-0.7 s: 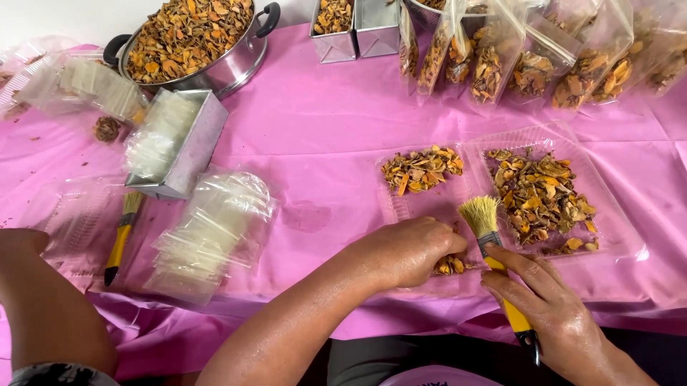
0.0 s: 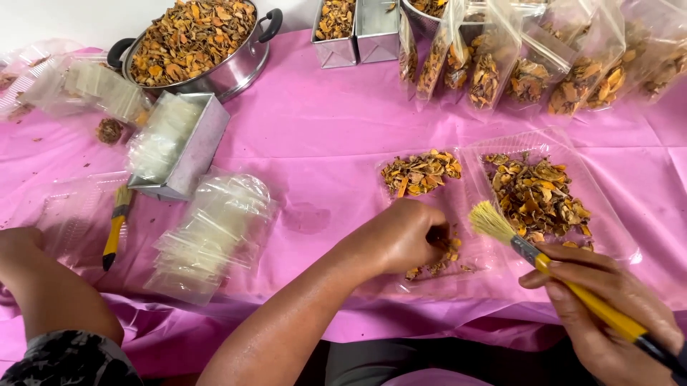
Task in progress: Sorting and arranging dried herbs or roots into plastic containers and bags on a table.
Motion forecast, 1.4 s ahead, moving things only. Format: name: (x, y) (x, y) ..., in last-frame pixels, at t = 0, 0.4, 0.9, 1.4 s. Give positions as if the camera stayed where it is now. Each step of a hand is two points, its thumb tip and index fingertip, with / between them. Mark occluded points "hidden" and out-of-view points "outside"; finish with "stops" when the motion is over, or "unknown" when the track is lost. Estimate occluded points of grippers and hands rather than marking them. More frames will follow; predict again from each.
yellow-handled paintbrush: (561, 276) (544, 274) (544, 267) (559, 241)
left hand: (439, 255)/(442, 252) (445, 231)/(444, 217) (438, 233)/(437, 220) (439, 230)/(432, 219)
right hand: (554, 278)/(539, 271) (538, 271)/(525, 265) (534, 265)/(518, 254) (550, 248)/(530, 235)

